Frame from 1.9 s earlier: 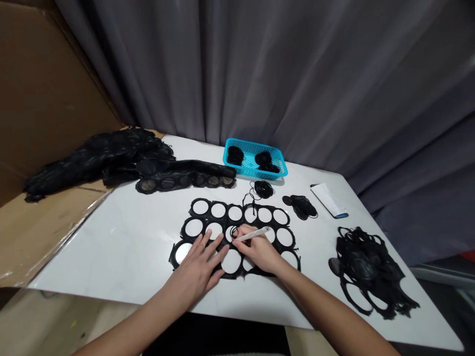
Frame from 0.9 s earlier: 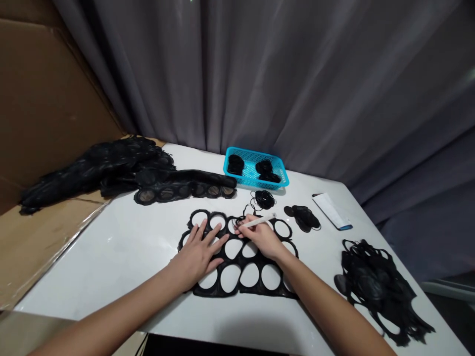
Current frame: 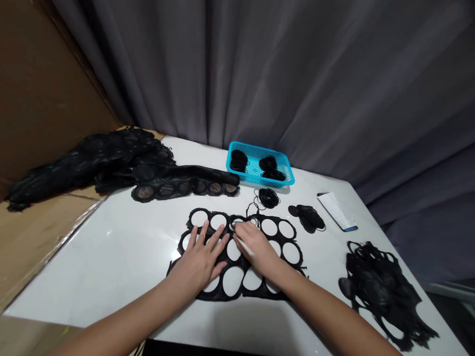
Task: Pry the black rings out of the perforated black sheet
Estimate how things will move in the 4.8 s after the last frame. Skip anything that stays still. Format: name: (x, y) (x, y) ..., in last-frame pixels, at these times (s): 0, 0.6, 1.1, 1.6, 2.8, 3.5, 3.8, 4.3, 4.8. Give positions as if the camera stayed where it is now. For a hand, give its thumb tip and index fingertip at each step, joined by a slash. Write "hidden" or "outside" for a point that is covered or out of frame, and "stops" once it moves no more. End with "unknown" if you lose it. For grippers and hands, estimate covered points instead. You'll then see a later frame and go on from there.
white pen-shaped pick tool: (244, 245) (264, 195) (233, 221) (232, 221) (214, 213) (213, 217) (212, 221) (249, 186) (210, 239)
bunch of thin black rings: (237, 223) (240, 205) (217, 221) (216, 221) (198, 218) (197, 218) (198, 218) (230, 190) (189, 247)
left hand: (224, 262)/(229, 235) (220, 258)/(219, 231) (215, 260)/(214, 235) (214, 260)/(215, 235) (199, 258)/(195, 235) (198, 258)/(196, 234) (198, 258)/(196, 234) (198, 257)/(193, 234) (186, 288)/(187, 265)
right hand: (235, 238)/(233, 241) (244, 199)/(250, 204) (218, 228)/(223, 232) (218, 227)/(224, 232) (197, 221)/(207, 223) (197, 226)/(202, 230) (196, 229)/(198, 235) (232, 185)/(235, 192) (190, 253)/(199, 254)

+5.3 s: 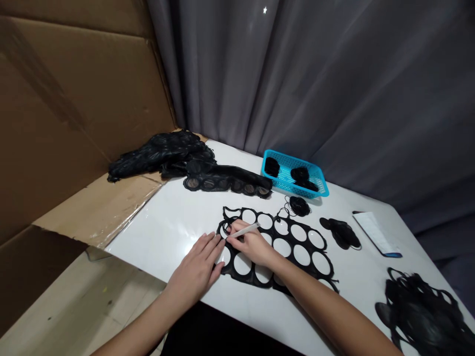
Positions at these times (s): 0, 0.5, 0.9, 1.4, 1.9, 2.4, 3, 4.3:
white pen-shaped pick tool: (244, 230) (290, 197) (267, 228) (264, 235) (261, 239) (290, 204) (280, 232) (262, 270)
bunch of thin black rings: (227, 228) (269, 195) (248, 231) (247, 232) (246, 233) (269, 208) (259, 240) (242, 259)
left hand: (223, 262)/(227, 242) (221, 259)/(223, 241) (245, 272)/(246, 250) (244, 280)/(246, 258) (244, 280)/(247, 259) (238, 284)/(247, 264) (226, 295)/(240, 274) (223, 299)/(242, 279)
right hand: (228, 238)/(232, 245) (271, 192)/(274, 200) (250, 234)/(255, 238) (247, 240)/(254, 247) (246, 242)/(249, 250) (275, 201)/(279, 209) (260, 238)/(266, 243) (243, 273)/(248, 284)

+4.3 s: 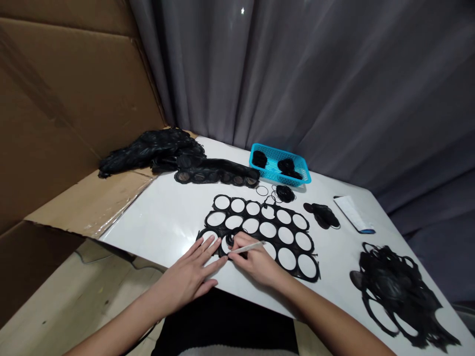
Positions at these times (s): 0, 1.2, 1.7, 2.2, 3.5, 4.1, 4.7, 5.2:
white pen-shaped pick tool: (247, 248) (225, 240) (224, 242) (280, 190) (332, 207) (327, 215) (324, 219) (367, 206)
perforated black sheet: (259, 233) (258, 236) (258, 236) (256, 233) (262, 222) (259, 222) stops
bunch of thin black rings: (229, 240) (208, 238) (208, 238) (259, 190) (310, 210) hidden hidden hidden
left hand: (213, 277)/(230, 258) (199, 276)/(204, 256) (198, 275)/(205, 256) (198, 273)/(205, 255) (255, 203)/(265, 199) (293, 246)/(304, 227) (292, 246)/(300, 228) (292, 246)/(296, 236)
right hand: (230, 252)/(235, 261) (210, 248)/(216, 255) (210, 247)/(215, 255) (261, 187)/(264, 197) (312, 207)/(313, 211) (312, 213)/(313, 219) (308, 216)/(307, 220) (350, 203)/(344, 204)

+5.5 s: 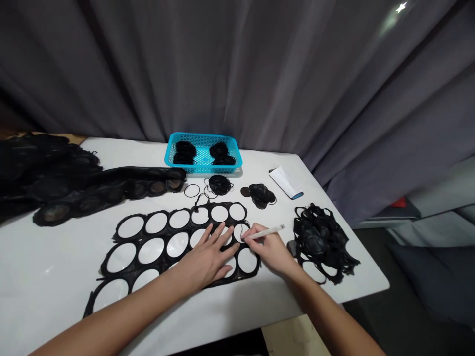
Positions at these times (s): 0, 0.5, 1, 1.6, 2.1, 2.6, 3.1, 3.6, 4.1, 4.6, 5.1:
white pen-shaped pick tool: (265, 232) (262, 243) (297, 212) (272, 275) (264, 295) (277, 247) (267, 262) (256, 269) (250, 280) (268, 223) (253, 219)
perforated black sheet: (183, 250) (184, 250) (185, 253) (182, 253) (182, 254) (180, 261) (180, 261) (183, 257) stops
bunch of thin black rings: (244, 232) (244, 235) (274, 210) (249, 260) (249, 257) (245, 258) (241, 277) (231, 267) (230, 265) (256, 220) (232, 228)
left hand: (228, 266)/(240, 244) (228, 266)/(241, 245) (229, 275)/(243, 253) (228, 297)/(248, 277) (228, 297)/(246, 279) (233, 269)/(235, 244) (228, 255)/(231, 238) (209, 311)/(225, 284) (208, 317)/(227, 288) (207, 321)/(225, 291) (215, 279)/(220, 252)
right hand: (246, 237)/(247, 241) (244, 243)/(242, 248) (280, 209)/(278, 213) (251, 273)/(256, 282) (258, 270)/(246, 263) (251, 254)/(257, 257) (245, 278)/(253, 274) (231, 272)/(236, 279) (231, 280)/(233, 292) (261, 219)/(259, 227) (230, 227)/(240, 229)

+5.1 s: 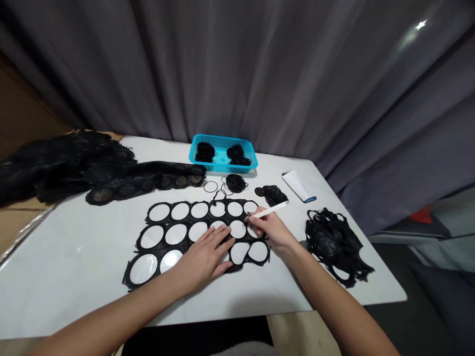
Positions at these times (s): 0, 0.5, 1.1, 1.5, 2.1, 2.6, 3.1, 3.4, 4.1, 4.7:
white pen-shaped pick tool: (268, 211) (264, 221) (276, 211) (255, 230) (271, 195) (264, 196) (273, 189) (255, 198) (245, 217) (255, 187)
bunch of thin black rings: (249, 218) (242, 230) (252, 218) (238, 228) (259, 196) (247, 205) (265, 199) (237, 205) (234, 204) (239, 197)
left hand: (231, 262)/(235, 239) (238, 236)/(238, 224) (228, 250)/(233, 239) (225, 260)/(234, 241) (222, 263)/(233, 242) (233, 247)/(241, 228) (233, 250)/(244, 235) (231, 246)/(234, 224) (231, 246)/(238, 231) (215, 240)/(217, 221)
right hand: (247, 216)/(255, 220) (248, 228)/(255, 230) (251, 215)/(261, 222) (240, 233)/(240, 238) (264, 197)/(260, 201) (251, 203)/(255, 205) (272, 191)/(272, 188) (236, 205)/(243, 208) (244, 208)/(238, 209) (239, 192)/(244, 193)

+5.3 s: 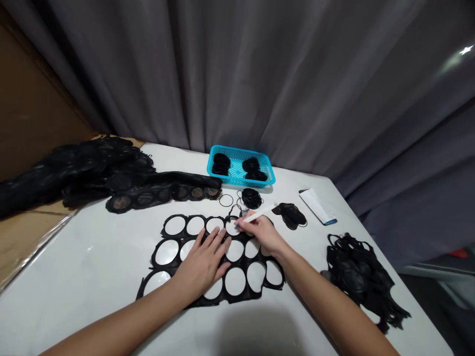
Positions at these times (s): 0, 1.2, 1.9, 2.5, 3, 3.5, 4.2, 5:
white pen-shaped pick tool: (258, 214) (281, 190) (231, 225) (226, 241) (264, 194) (247, 201) (246, 200) (195, 185)
bunch of thin black rings: (239, 223) (263, 198) (216, 227) (216, 227) (242, 202) (225, 209) (223, 208) (208, 208)
left hand: (229, 262)/(232, 239) (228, 263)/(232, 240) (213, 266)/(213, 239) (213, 266)/(213, 240) (212, 264)/(211, 240) (212, 216)/(219, 208) (217, 219)/(220, 211) (221, 223)/(220, 223)
right hand: (240, 220)/(247, 223) (267, 189)/(267, 196) (215, 232)/(219, 237) (213, 243)/(212, 246) (248, 192)/(252, 200) (231, 209)/(235, 208) (231, 207)/(236, 209) (195, 211)/(201, 209)

